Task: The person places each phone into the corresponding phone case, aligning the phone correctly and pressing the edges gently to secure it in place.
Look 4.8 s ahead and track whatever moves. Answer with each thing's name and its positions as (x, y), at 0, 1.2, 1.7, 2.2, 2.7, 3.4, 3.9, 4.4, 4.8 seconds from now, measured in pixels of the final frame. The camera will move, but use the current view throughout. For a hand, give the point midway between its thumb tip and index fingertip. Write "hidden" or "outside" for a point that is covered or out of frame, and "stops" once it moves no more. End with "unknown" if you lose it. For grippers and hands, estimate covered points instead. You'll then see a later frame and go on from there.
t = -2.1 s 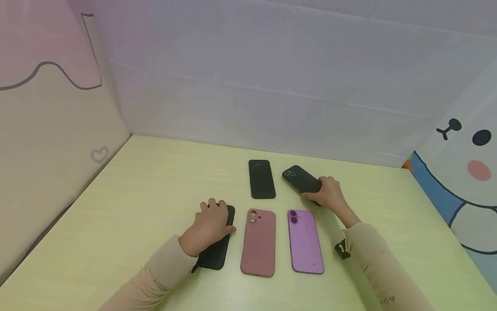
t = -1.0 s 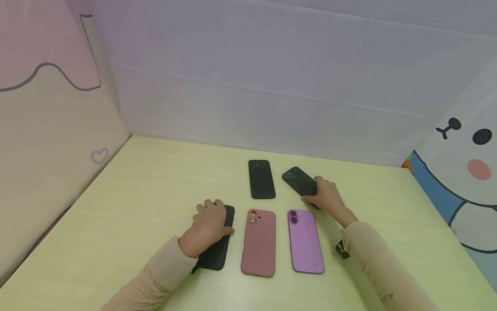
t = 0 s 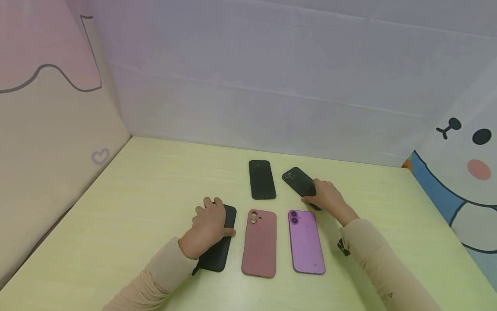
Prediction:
black phone case: (217, 238) (218, 237) (221, 237) (221, 237) (222, 237) (222, 234) (226, 222) (227, 215) (228, 211)
left hand: (224, 217) (221, 218) (222, 216) (223, 213) (224, 212) (225, 207) (223, 195) (221, 189) (219, 186)
right hand: (308, 191) (280, 183) (268, 183) (259, 187) (255, 187) (258, 184) (258, 184) (270, 178) (272, 176)

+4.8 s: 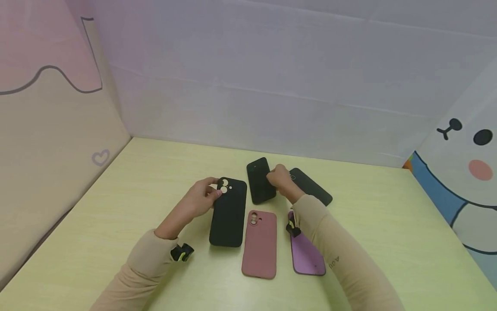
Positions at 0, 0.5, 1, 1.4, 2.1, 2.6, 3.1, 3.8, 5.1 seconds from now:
black phone case: (229, 212) (229, 206) (232, 200) (235, 194) (244, 190) (248, 190) (251, 191) (253, 193) (258, 195)
black phone: (261, 181) (263, 179) (264, 177) (265, 181) (268, 186) (271, 186) (271, 188) (269, 190) (260, 194)
left hand: (220, 187) (218, 182) (217, 177) (220, 173) (228, 169) (233, 169) (236, 171) (238, 175) (242, 178)
right hand: (273, 177) (270, 174) (273, 172) (274, 175) (277, 181) (279, 181) (280, 183) (276, 186) (268, 190)

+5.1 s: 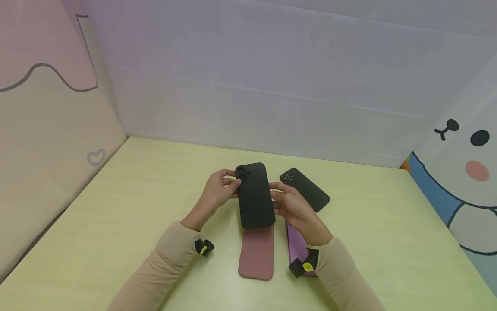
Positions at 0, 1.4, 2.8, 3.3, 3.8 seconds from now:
black phone case: (255, 195) (258, 193) (260, 193) (260, 191) (264, 186)
black phone: (257, 194) (258, 193) (260, 193) (260, 191) (264, 186)
left hand: (239, 178) (244, 185) (245, 190) (245, 187) (253, 191)

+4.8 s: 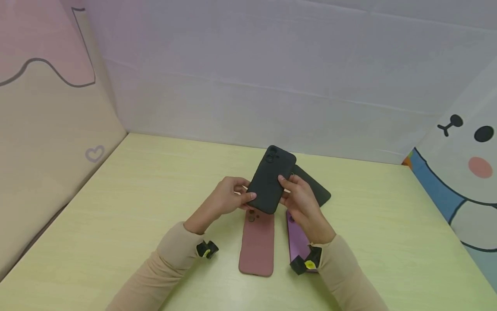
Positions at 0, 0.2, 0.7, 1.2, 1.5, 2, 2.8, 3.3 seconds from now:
left hand: (254, 193) (254, 192) (253, 190) (246, 182) (243, 181) (245, 182) (243, 175) (240, 172)
right hand: (279, 178) (284, 174) (282, 173) (279, 172) (285, 170) (290, 169) stops

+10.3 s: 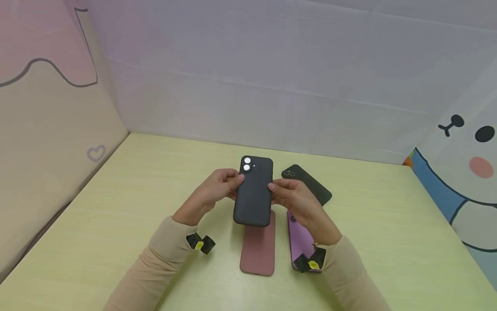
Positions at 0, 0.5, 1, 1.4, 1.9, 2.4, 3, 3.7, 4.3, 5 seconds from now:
black phone case: (254, 191) (248, 180) (248, 181) (241, 186) (235, 188) (232, 189) (226, 189) (219, 198) (213, 207) (212, 211)
black phone: (254, 191) (248, 180) (248, 181) (241, 186) (235, 188) (232, 189) (226, 189) (219, 198) (213, 207) (212, 211)
left hand: (244, 181) (237, 173) (239, 175) (237, 172) (235, 173) (234, 175) (227, 175) (220, 184) (216, 195) (216, 198)
right hand: (265, 187) (259, 194) (258, 193) (249, 199) (243, 200) (239, 203) (244, 209) (288, 205) (303, 216) (296, 220)

